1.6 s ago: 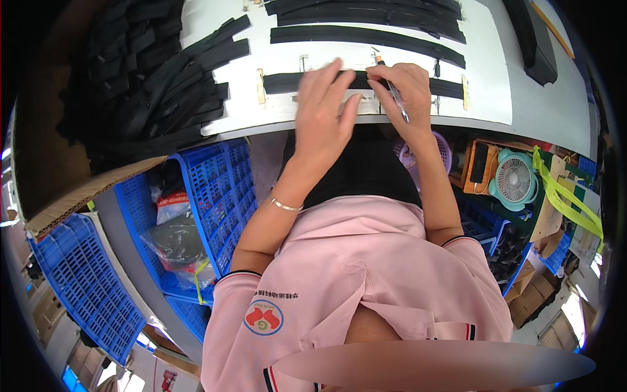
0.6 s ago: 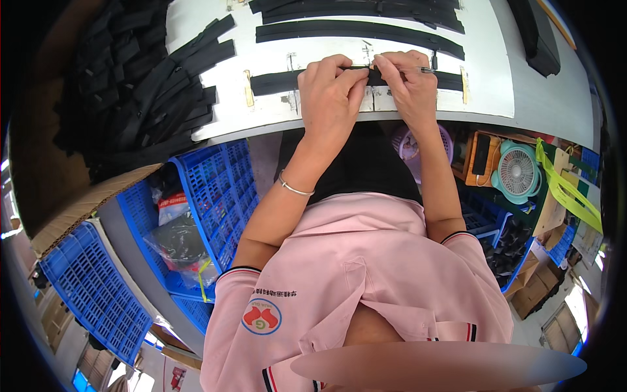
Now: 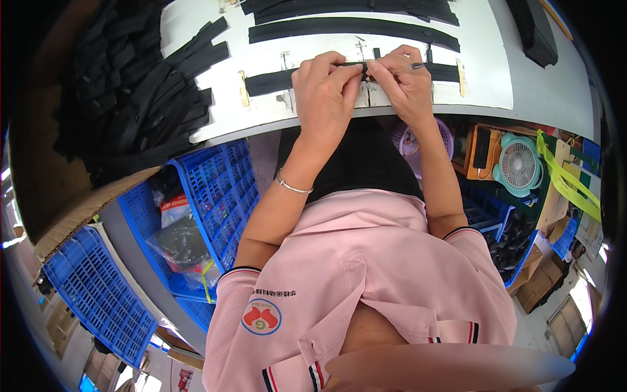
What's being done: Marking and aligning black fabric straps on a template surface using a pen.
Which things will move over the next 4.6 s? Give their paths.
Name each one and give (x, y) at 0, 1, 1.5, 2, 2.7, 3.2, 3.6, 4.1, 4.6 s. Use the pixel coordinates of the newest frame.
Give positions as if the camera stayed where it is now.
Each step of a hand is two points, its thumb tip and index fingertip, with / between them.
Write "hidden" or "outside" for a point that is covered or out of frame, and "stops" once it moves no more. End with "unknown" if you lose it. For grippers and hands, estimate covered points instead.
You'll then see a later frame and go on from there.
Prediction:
silver marking pen: (408, 67) (469, 101) (462, 72) (461, 74) (455, 74) (449, 69) (454, 71) (440, 58) (464, 66)
black fabric strap: (357, 73) (369, 71) (364, 76) (363, 77) (362, 79) (361, 74) (375, 47) hidden hidden
bunch of black fabric straps: (351, 8) (351, 8) (351, 8) (351, 8) (351, 8) (351, 8) outside outside outside
left hand: (358, 77)/(358, 69) (374, 76)/(376, 68) (409, 82)/(413, 75) unknown
right hand: (367, 67)/(369, 70) (444, 73)/(443, 67) (440, 60)/(434, 60) (434, 61)/(430, 64) (431, 68)/(427, 74) (425, 66)/(424, 75) (434, 62)/(425, 72) (423, 52)/(418, 60) (446, 54)/(436, 58)

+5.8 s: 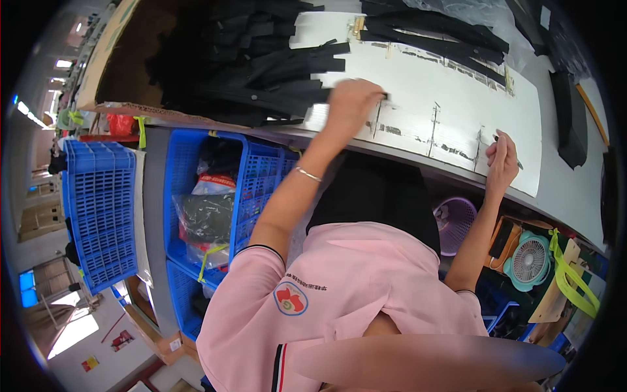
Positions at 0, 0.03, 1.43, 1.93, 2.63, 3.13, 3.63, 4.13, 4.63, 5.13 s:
silver marking pen: (509, 155) (509, 155) (488, 195) (453, 132) (412, 115) (411, 117) (472, 131) (462, 129) (465, 134) (454, 133)
black fabric strap: (304, 95) (318, 98) (423, 130) (419, 127) (427, 130) stops
left hand: (374, 97)/(373, 93) (389, 102)/(389, 99) (369, 145)/(365, 114) (374, 144)/(369, 114) (376, 144)/(374, 115) (375, 143)/(374, 115) (371, 144)/(370, 116) (375, 141)/(377, 115) (425, 137)/(426, 132) (423, 137)/(424, 132)
right hand: (498, 142)/(494, 138) (499, 142)/(496, 134) (491, 171)/(494, 157) (418, 116)/(413, 111) (388, 110)/(388, 109) (385, 117)/(387, 125) (443, 119)/(438, 119) (441, 121)/(440, 124) (441, 122)/(439, 127) (437, 130)/(437, 136)

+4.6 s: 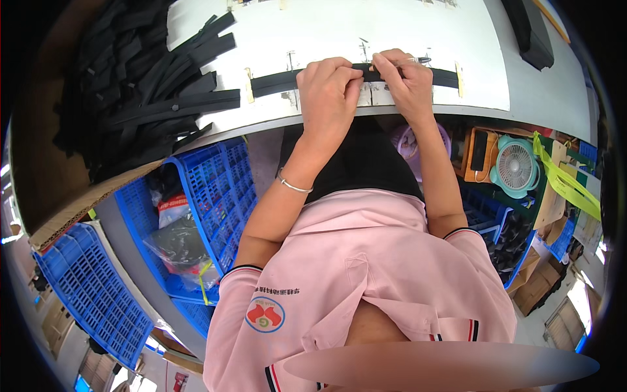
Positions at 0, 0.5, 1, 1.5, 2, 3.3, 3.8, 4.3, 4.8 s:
silver marking pen: (409, 62) (395, 64) (458, 66) (449, 64) (446, 65) (463, 87) (445, 120) (463, 116) (365, 55)
black fabric strap: (359, 72) (357, 71) (359, 73) (356, 72) (353, 73) (356, 29) stops
black fabric strap: (162, 110) (162, 110) (162, 110) (162, 110) (162, 110) (277, 78) (366, 68) (361, 71) (354, 72)
left hand: (360, 81)/(360, 74) (358, 81)/(357, 75) (383, 80)/(383, 74) (416, 78)/(417, 73) (413, 81)/(416, 70) (334, 79)/(336, 61) (360, 101)/(349, 62) (314, 112)/(285, 78) (321, 111)/(289, 78)
right hand: (374, 57)/(374, 62) (373, 68)/(374, 75) (436, 58)/(429, 62) (431, 57)/(427, 63) (428, 66)/(426, 71) (440, 63)/(440, 51) (436, 94)/(443, 77) (455, 92)/(457, 78) (327, 55)/(323, 55)

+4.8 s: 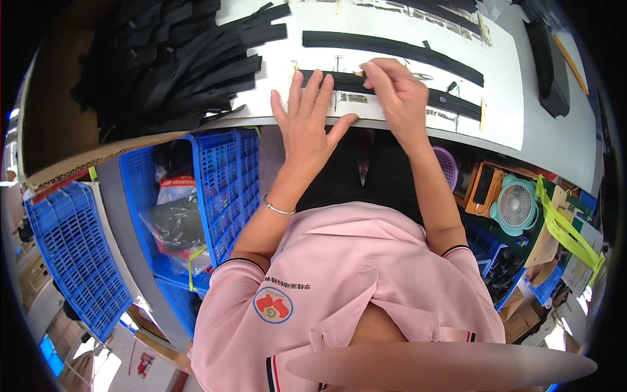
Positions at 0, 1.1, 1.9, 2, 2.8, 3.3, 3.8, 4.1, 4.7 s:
silver marking pen: (404, 74) (364, 74) (433, 83) (431, 83) (421, 86) (485, 103) (470, 97) (472, 101) (491, 114)
left hand: (350, 118)/(327, 81) (351, 119)/(327, 83) (349, 118)/(325, 84) (356, 116)/(333, 81) (388, 111)/(389, 94) (386, 110)/(388, 93) (441, 106)/(443, 101) (441, 106)/(443, 101) (430, 119)/(434, 92)
right hand: (370, 67)/(364, 66) (338, 81)/(340, 79) (408, 74)/(407, 81) (407, 74)/(407, 81) (403, 84)/(404, 94) (468, 89)/(459, 90) (454, 88)/(450, 89) (455, 94)/(450, 97) (472, 99)/(465, 99)

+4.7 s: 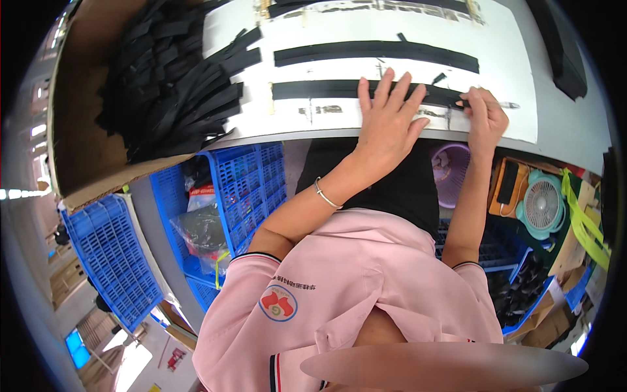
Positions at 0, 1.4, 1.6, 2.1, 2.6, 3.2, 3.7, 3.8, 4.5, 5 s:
silver marking pen: (494, 104) (441, 138) (431, 145) (474, 143) (476, 137) (352, 73) (352, 74) (348, 77) (423, 79) (418, 80)
black fabric strap: (374, 90) (378, 48) stops
black fabric strap: hidden (331, 98) (333, 96) (378, 89) stops
left hand: (423, 118)/(422, 88) (423, 98)/(432, 69) (421, 101)/(433, 71) (343, 121)/(333, 89) (332, 124)/(308, 94) (335, 124)/(307, 93) (336, 123)/(308, 93) (335, 123)/(307, 93) (332, 123)/(305, 94) (339, 121)/(315, 88)
right hand: (470, 90)/(463, 90) (430, 108)/(437, 91) (424, 120)/(433, 101) (470, 120)/(476, 105) (465, 107)/(467, 90) (320, 75)/(324, 76) (319, 78)/(324, 77) (318, 82)/(322, 85) (395, 71)/(393, 77) (390, 73)/(393, 82)

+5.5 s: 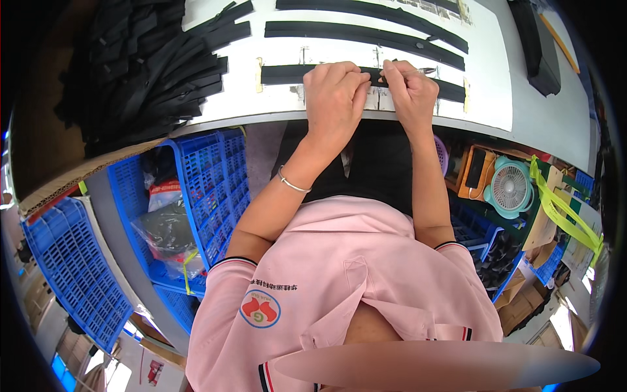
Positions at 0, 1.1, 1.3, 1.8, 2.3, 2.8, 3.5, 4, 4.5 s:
silver marking pen: (413, 73) (467, 87) (465, 86) (458, 86) (458, 86) (480, 102) (476, 95) (463, 122) (458, 133)
black fabric strap: (366, 76) (361, 76) (357, 79) (355, 80) (358, 78) (362, 56) (372, 30) stops
black fabric strap: hidden hidden hidden hidden hidden hidden (167, 82) (318, 77) (371, 69)
left hand: (366, 85)/(367, 78) (376, 86)/(378, 79) (414, 91)/(416, 84) unknown
right hand: (386, 62)/(386, 74) (449, 73)/(441, 76) (446, 73)/(438, 75) (436, 73)/(432, 75) (437, 78)/(432, 83) (462, 84)/(454, 84) (458, 78)/(451, 75) (444, 87)/(451, 71) (449, 109)/(456, 93)

